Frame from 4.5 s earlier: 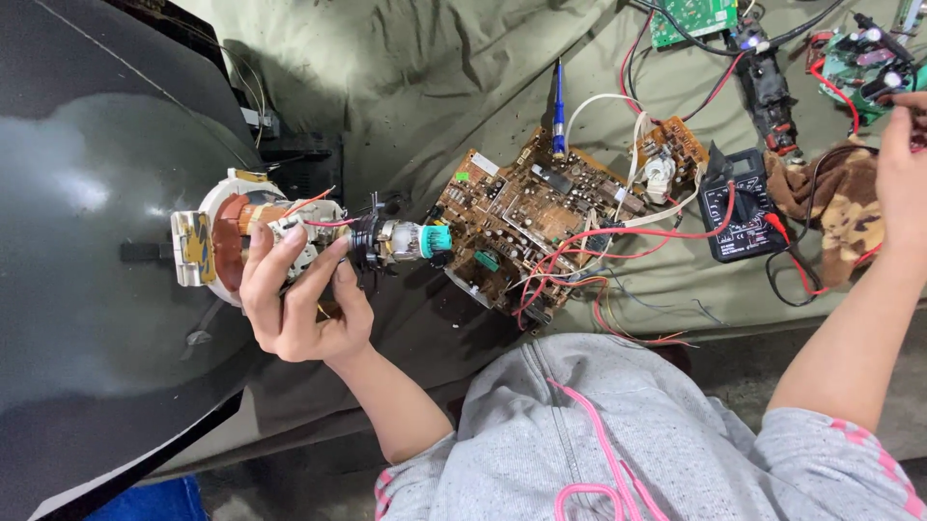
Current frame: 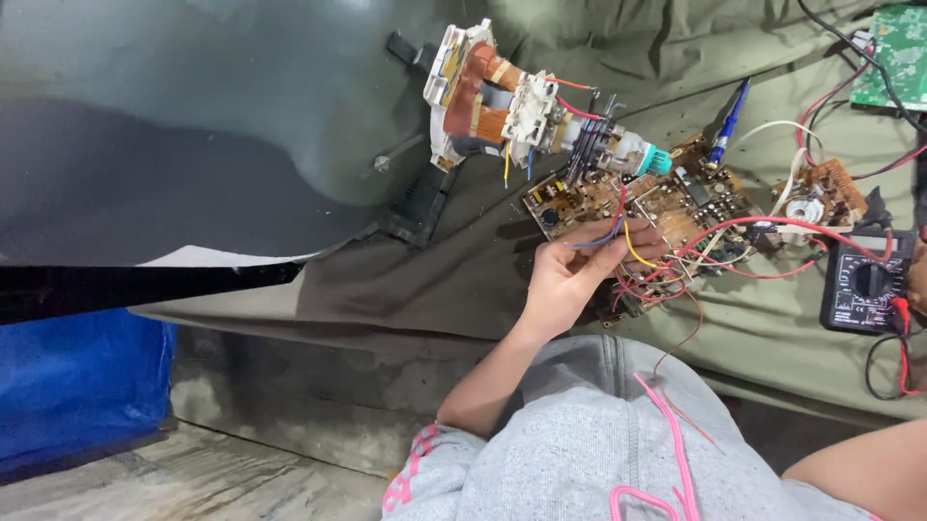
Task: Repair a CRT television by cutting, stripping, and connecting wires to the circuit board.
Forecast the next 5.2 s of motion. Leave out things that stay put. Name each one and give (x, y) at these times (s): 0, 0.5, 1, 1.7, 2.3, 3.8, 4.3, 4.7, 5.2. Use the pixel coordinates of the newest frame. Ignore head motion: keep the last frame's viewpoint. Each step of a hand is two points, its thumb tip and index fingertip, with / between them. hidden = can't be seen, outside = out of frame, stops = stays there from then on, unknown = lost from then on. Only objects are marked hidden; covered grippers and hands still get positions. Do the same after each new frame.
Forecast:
bunch of yellow, blue, orange and red wires: (626, 236) (611, 233) (661, 309) (676, 355) (755, 196) (709, 308) (657, 234) (586, 203) (510, 230)
thin loose red wire: (681, 344) (681, 344) (609, 218) (567, 275) (643, 311) (640, 315) (640, 315) (663, 305) (669, 294)
left hand: (622, 244)/(643, 220) (615, 239)/(636, 221) (599, 236)/(612, 219) (535, 279)/(545, 276) (603, 378)/(632, 376) (625, 263)/(684, 223) (632, 235)/(626, 214) (575, 200)/(585, 206) (503, 214)/(509, 227)

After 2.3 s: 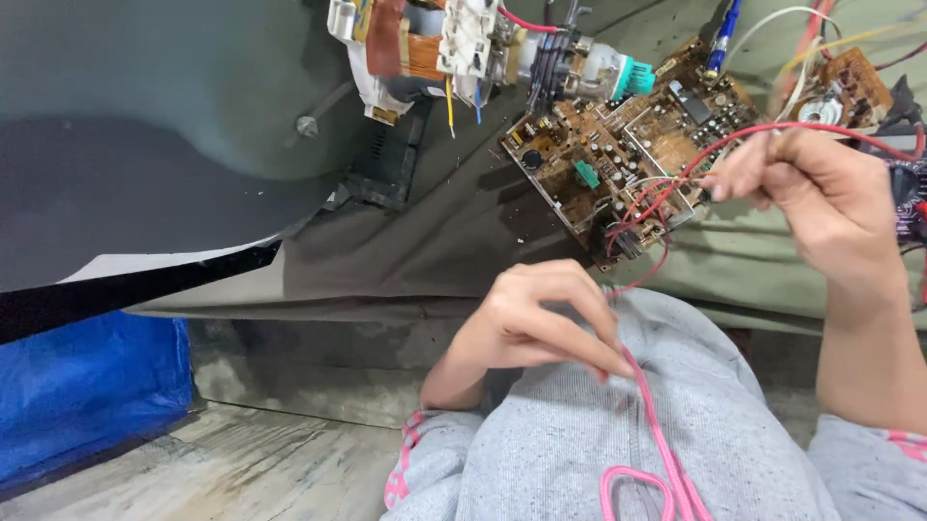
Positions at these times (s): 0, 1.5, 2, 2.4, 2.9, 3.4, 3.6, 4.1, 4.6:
bunch of yellow, blue, orange and red wires: (768, 123) (716, 256) (653, 178) (570, 150) (482, 197) (495, 256) (499, 270) (558, 241) (602, 186)
thin loose red wire: (637, 282) (638, 274) (638, 274) (662, 262) (667, 249) (537, 360) stops
left hand: (592, 375)/(626, 368) (619, 214)/(683, 162) (625, 182)/(616, 158) (558, 148)/(570, 153) (471, 180)/(481, 194) (477, 260)/(493, 263) (492, 272)/(522, 275) (536, 266)/(566, 257) (597, 207)/(603, 162)
right hand: (758, 162)/(744, 192) (704, 216)/(686, 203) (676, 211)/(693, 196) (704, 240)/(717, 260) (732, 246)/(728, 250) (706, 233)/(697, 205) (693, 244)/(675, 234) (601, 248)/(580, 253) (613, 203)/(583, 217)

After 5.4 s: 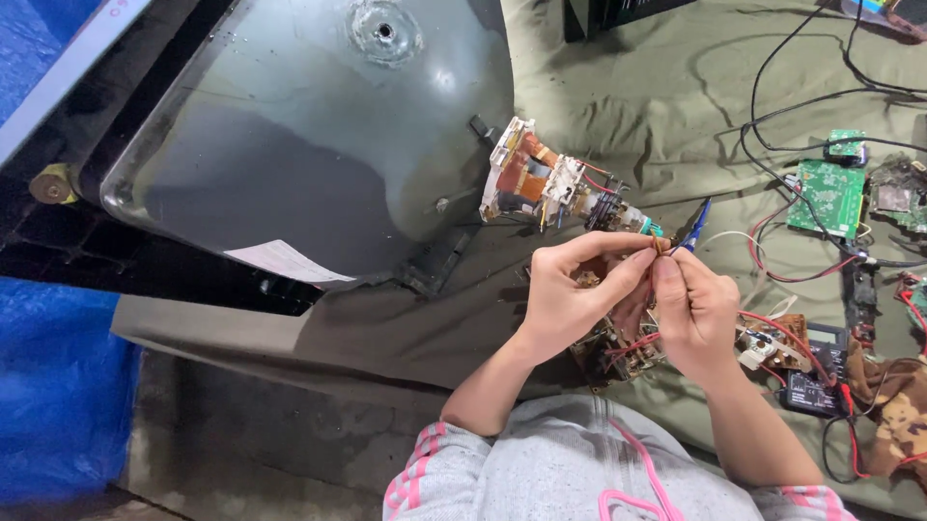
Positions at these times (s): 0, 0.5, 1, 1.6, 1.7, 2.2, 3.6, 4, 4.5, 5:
bunch of yellow, blue, orange and red wires: (655, 250) (665, 256) (673, 273) (668, 293) (676, 296) (687, 305) (700, 319) (704, 327) (701, 321) (688, 318)
left hand: (651, 258)/(656, 240) (666, 263)/(668, 240) (672, 278)/(679, 267) (668, 295)/(668, 294) (672, 298)/(669, 297) (682, 315)/(683, 305) (683, 311)/(699, 305) (685, 328)/(708, 315) (697, 323)/(698, 319) (683, 318)/(680, 314)
right hand: (675, 261)/(645, 272) (670, 277)/(654, 273) (672, 290)/(669, 314) (710, 298)/(715, 290) (718, 297)/(726, 290) (712, 305)/(710, 293) (733, 326)/(714, 328) (725, 328)/(719, 338) (713, 344)/(717, 328) (729, 332)/(721, 321)

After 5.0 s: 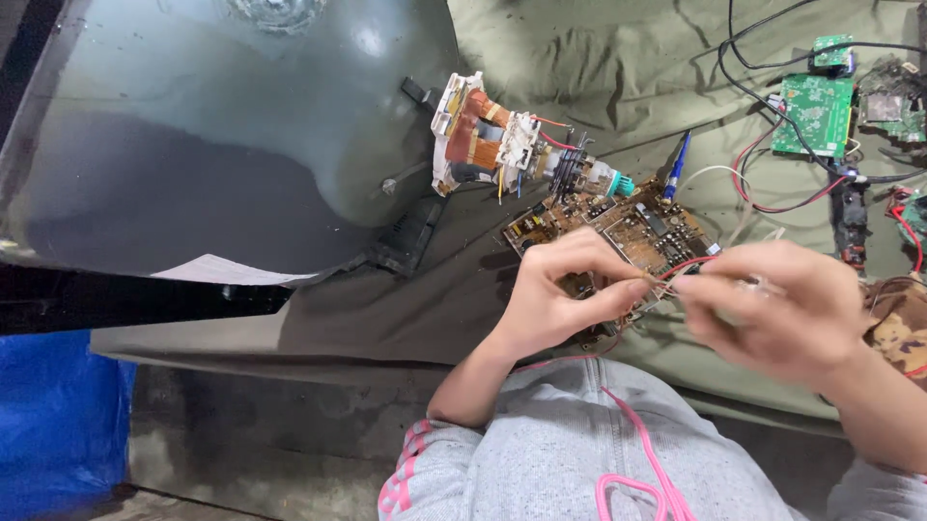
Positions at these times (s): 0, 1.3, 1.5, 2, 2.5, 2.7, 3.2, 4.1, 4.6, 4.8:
bunch of yellow, blue, orange and red wires: (652, 285) (663, 300) (659, 301) (636, 306) (648, 305) (649, 304) (652, 304) (636, 293) (649, 301) (654, 301)
left hand: (646, 288)/(643, 283) (652, 315)/(668, 294) (660, 308)/(658, 300) (621, 319)/(640, 308) (650, 312)/(643, 300) (649, 313)/(644, 297) (643, 321)/(647, 309) (605, 292)/(622, 291) (637, 312)/(646, 300) (644, 315)/(650, 299)
right hand: (698, 296)/(688, 285) (689, 310)/(695, 311) (681, 329)/(689, 318) (701, 318)/(693, 303) (677, 312)/(670, 329) (673, 318)/(673, 332) (684, 317)/(697, 322) (681, 293)/(672, 301) (683, 315)/(676, 328) (683, 314)/(684, 329)

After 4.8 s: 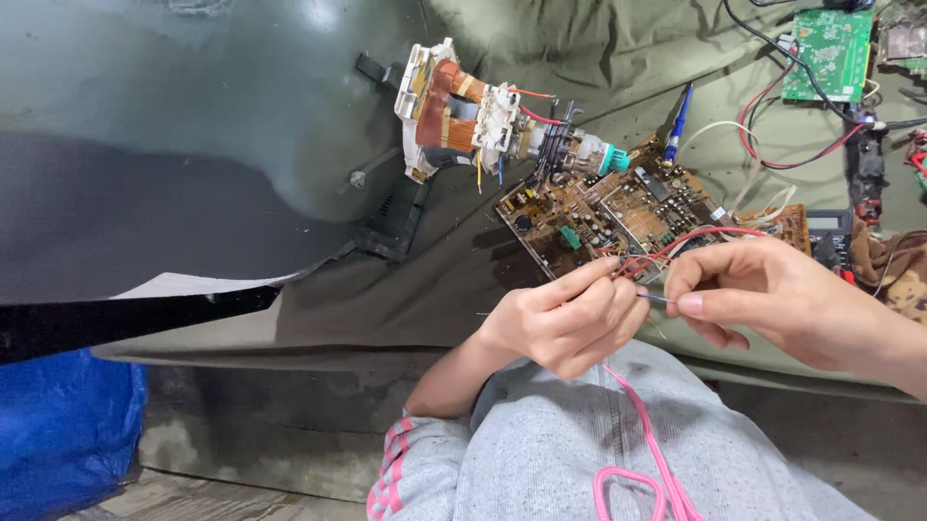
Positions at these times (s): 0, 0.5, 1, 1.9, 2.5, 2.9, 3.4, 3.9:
bunch of yellow, blue, orange and red wires: (647, 294) (653, 305) (644, 302) (642, 303) (653, 310) (645, 324) (635, 314) (652, 293)
left hand: (635, 316)/(642, 296) (643, 323)/(648, 313) (638, 312)/(642, 319) (623, 314)/(635, 307) (639, 316)/(643, 316) (639, 333)/(643, 333) (631, 334)/(635, 331) (639, 298)/(645, 290)
right hand: (680, 304)/(682, 318) (687, 311)/(719, 321) (681, 306)/(705, 313) (676, 299)/(670, 318) (683, 310)/(691, 324) (674, 335)/(695, 334) (686, 366)/(686, 337) (693, 299)/(679, 320)

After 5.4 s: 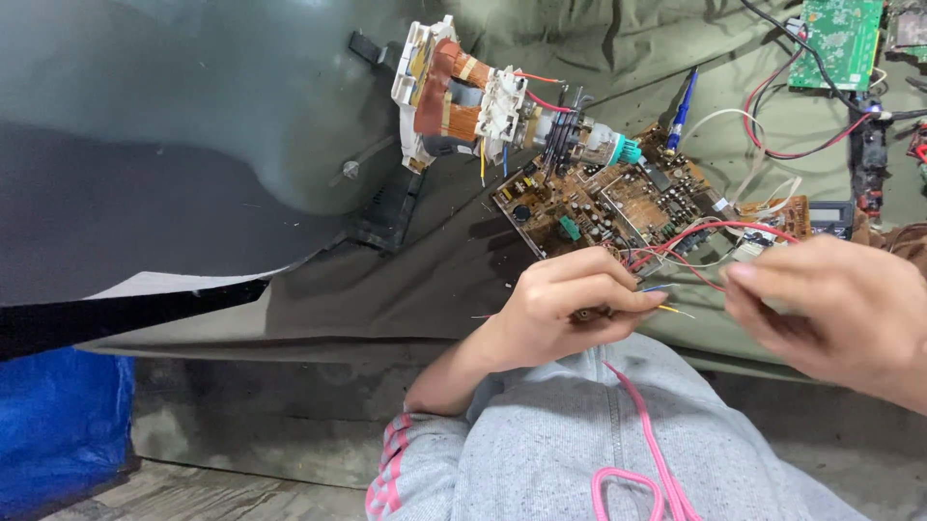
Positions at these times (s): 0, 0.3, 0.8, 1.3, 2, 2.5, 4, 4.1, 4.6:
bunch of yellow, blue, orange and red wires: (652, 295) (660, 288) (652, 267) (625, 269) (720, 328) (712, 457) (642, 492) (642, 473) (655, 502)
left hand: (648, 314)/(654, 301) (647, 305)/(662, 289) (632, 274)/(641, 268) (610, 256)/(618, 237) (507, 318)/(512, 307) (708, 514)/(728, 476) outside (598, 519)/(596, 516) outside
right hand: (736, 301)/(734, 271) (714, 289)/(696, 286) (688, 298)/(676, 270) (645, 330)/(620, 268) (697, 340)/(677, 343) (726, 485)/(699, 484) (640, 510)/(631, 511) (642, 510)/(633, 515) (644, 518)/(617, 494)

